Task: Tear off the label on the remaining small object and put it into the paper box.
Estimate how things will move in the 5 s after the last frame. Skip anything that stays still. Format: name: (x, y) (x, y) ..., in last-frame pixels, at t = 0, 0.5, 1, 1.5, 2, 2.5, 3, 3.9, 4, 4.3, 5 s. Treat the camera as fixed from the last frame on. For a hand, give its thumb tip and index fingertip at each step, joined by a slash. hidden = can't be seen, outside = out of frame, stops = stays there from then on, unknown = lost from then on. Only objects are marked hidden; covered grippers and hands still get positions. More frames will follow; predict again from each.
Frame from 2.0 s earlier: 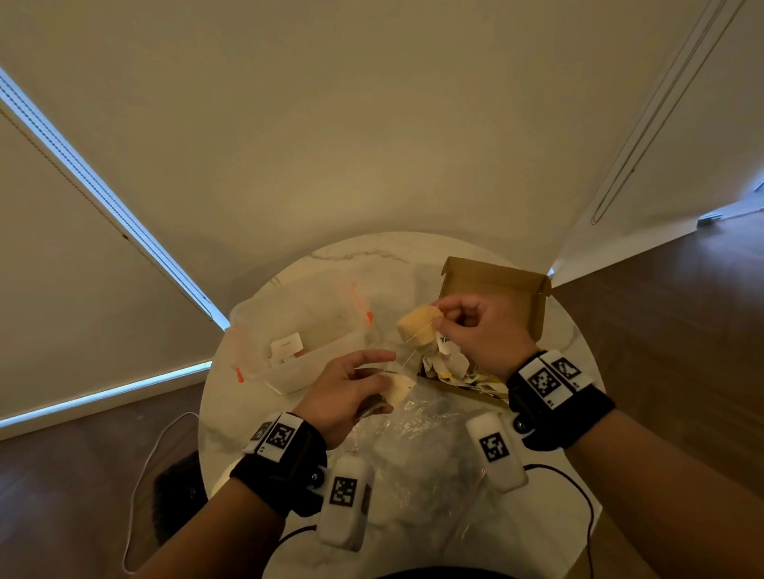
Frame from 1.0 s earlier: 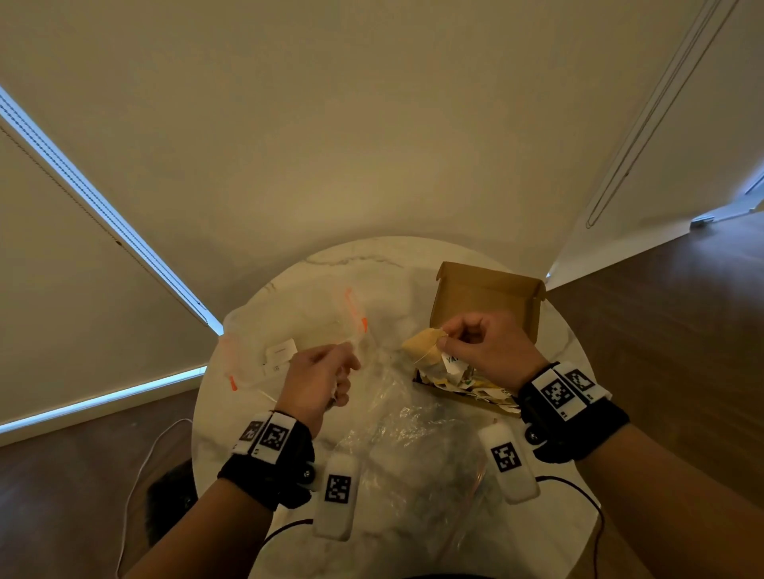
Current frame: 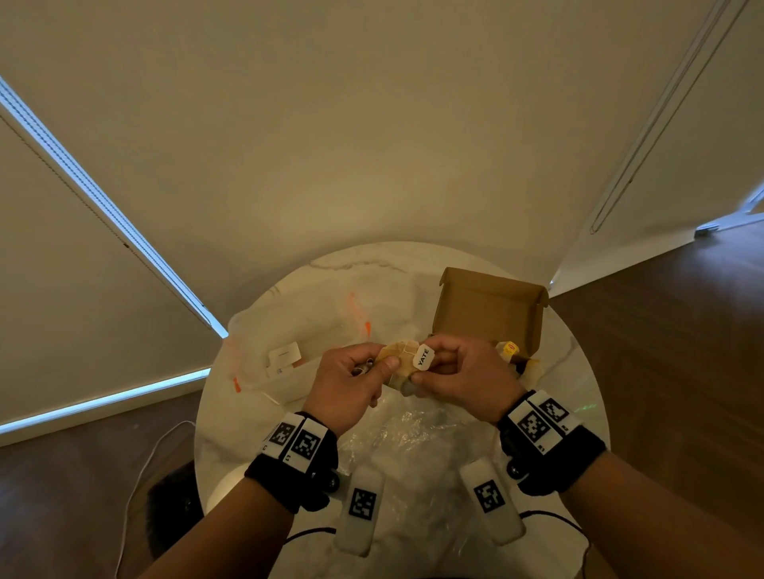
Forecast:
tan tea bag with white label: (401, 358) (376, 334) (405, 339) (458, 355) (443, 369) (428, 384) stops
white tea bag with yellow label: (413, 387) (432, 380) (444, 372) (456, 365) (467, 358) (437, 354) (417, 366) (404, 325) (399, 319) (401, 319) (408, 323)
left hand: (392, 357)/(401, 357) (369, 334)/(377, 336) (403, 338)/(406, 337) (457, 352)/(455, 349) (465, 339)/(456, 326) (430, 364)/(426, 363) (400, 381)/(398, 381) (390, 314)/(394, 316) (383, 308)/(388, 311) stops
right hand: (413, 380)/(411, 356) (436, 390)/(426, 372) (430, 334)/(425, 326) (464, 353)/(462, 350) (492, 348)/(488, 366) (437, 364)/(437, 345) (415, 367)/(420, 366) (392, 406)/(386, 403) (399, 409)/(390, 399) (420, 401)/(401, 389) (418, 394)/(408, 395)

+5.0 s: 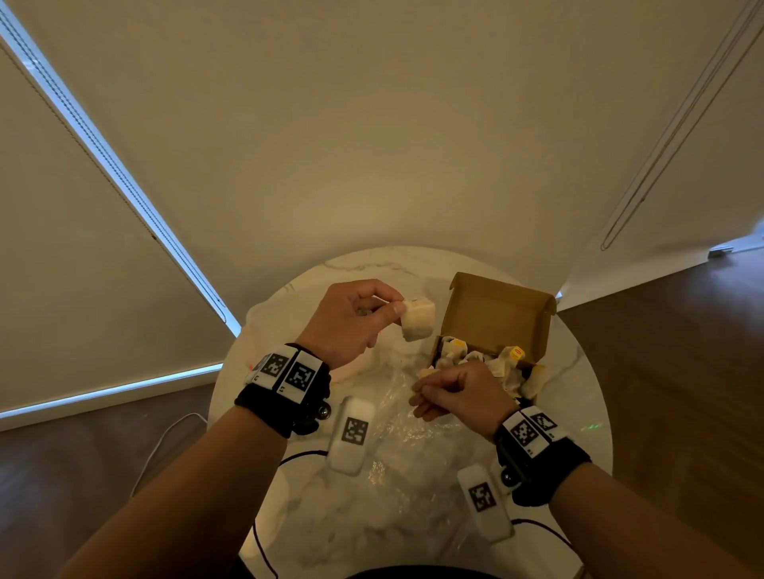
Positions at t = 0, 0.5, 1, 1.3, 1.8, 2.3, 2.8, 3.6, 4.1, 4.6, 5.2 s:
white tea bag with yellow label: (418, 319) (419, 372) (419, 371) (417, 373) (420, 370) (418, 359) (422, 354) (428, 348) (453, 347) (432, 362) (486, 346)
left hand: (398, 302)/(402, 307) (405, 348)/(407, 357) (408, 341)/(409, 348) (408, 344)/(413, 351) (408, 347)/(411, 353) (355, 300)/(419, 344) (359, 297)/(415, 360) (354, 299)/(428, 337) (386, 363)/(409, 341) (426, 356)/(428, 347) (391, 356)/(391, 352)
right hand: (423, 390)/(414, 390) (422, 332)/(420, 329) (424, 353)/(420, 347) (437, 357)/(427, 336) (428, 352)/(426, 351) (432, 340)/(438, 335) (384, 353)/(367, 344) (441, 341)/(440, 339) (464, 334)/(457, 324) (440, 344)/(436, 336) (486, 332)/(489, 330)

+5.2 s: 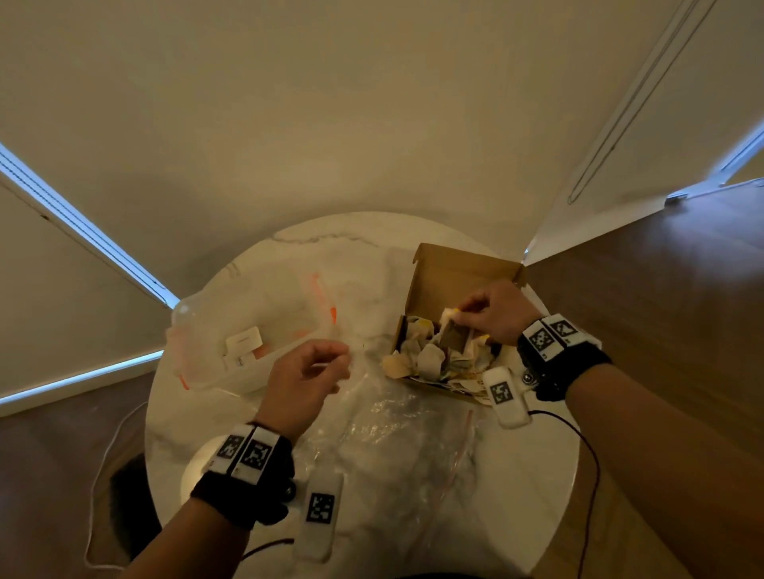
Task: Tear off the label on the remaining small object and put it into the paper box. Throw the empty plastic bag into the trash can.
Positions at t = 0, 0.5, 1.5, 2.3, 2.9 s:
tan tea bag with white label: (396, 365) (396, 365) (399, 361) (407, 350) (407, 350)
white tea bag with yellow label: (454, 331) (459, 346) stops
clear plastic zip bag: (389, 460) (389, 460) (389, 460) (377, 467) (343, 428)
left hand: (345, 357)/(345, 352) (311, 391)/(318, 384) (272, 443)/(279, 437) (340, 481)/(345, 456) (343, 431)/(339, 427)
right hand: (454, 316)/(457, 311) (462, 320)/(460, 315) (408, 356)/(412, 360) (412, 497)/(406, 446) (352, 439)/(354, 395)

